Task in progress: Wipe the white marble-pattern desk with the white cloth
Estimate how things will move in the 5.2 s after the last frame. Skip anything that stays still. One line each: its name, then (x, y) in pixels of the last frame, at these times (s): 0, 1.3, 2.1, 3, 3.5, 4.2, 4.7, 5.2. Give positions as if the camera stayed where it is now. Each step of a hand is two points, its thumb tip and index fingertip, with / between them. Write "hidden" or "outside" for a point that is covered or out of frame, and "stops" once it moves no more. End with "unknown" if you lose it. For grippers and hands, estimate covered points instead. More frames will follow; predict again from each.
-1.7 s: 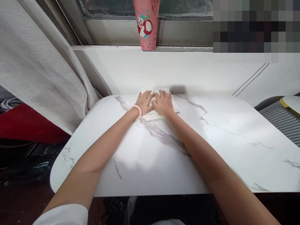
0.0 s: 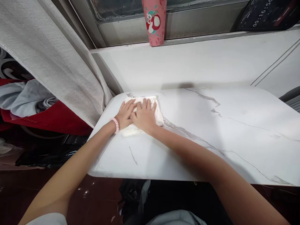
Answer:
white cloth: (141, 115) (127, 111) (108, 157) (123, 106) (125, 100) (121, 110) (112, 149) (126, 148)
left hand: (137, 117)/(139, 105) (125, 113)/(124, 104) (100, 158)/(98, 139) (120, 108)/(122, 98) (124, 100)/(125, 92) (120, 111)/(121, 101) (108, 154)/(106, 134) (123, 150)/(121, 132)
right hand: (134, 111)/(139, 103) (121, 108)/(124, 101) (91, 157)/(99, 135) (116, 102)/(121, 97) (121, 95)/(125, 92) (116, 107)/(121, 99) (100, 152)/(104, 133) (118, 148)/(120, 129)

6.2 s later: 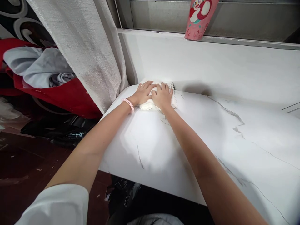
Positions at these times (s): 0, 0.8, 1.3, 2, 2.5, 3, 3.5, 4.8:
white cloth: (157, 96) (166, 135) (179, 172) (192, 131) (190, 107) (190, 103) (201, 106) (199, 105)
left hand: (155, 95)/(156, 86) (160, 139)/(162, 121) (172, 172)/(180, 146) (192, 134)/(194, 116) (192, 107)/(191, 97) (192, 101)/(192, 92) (203, 104)/(201, 94) (203, 103)/(201, 94)
right hand: (156, 91)/(156, 86) (161, 135)/(162, 120) (172, 170)/(174, 149) (192, 127)/(191, 115) (196, 102)/(193, 97) (196, 97)/(199, 86) (207, 99)/(210, 93) (207, 98)/(205, 90)

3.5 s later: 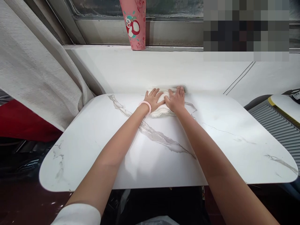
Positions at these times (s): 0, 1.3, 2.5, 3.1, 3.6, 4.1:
white cloth: (165, 103) (163, 103) (164, 101) (172, 122) (188, 158) (191, 134)
left hand: (164, 101)/(162, 93) (164, 100)/(163, 93) (166, 99)/(163, 91) (173, 120)/(168, 107) (196, 158)/(186, 135) (200, 133)/(190, 116)
right hand: (166, 96)/(169, 91) (166, 96)/(164, 89) (166, 93)/(163, 91) (172, 113)/(169, 106) (195, 150)/(186, 134) (197, 124)/(189, 115)

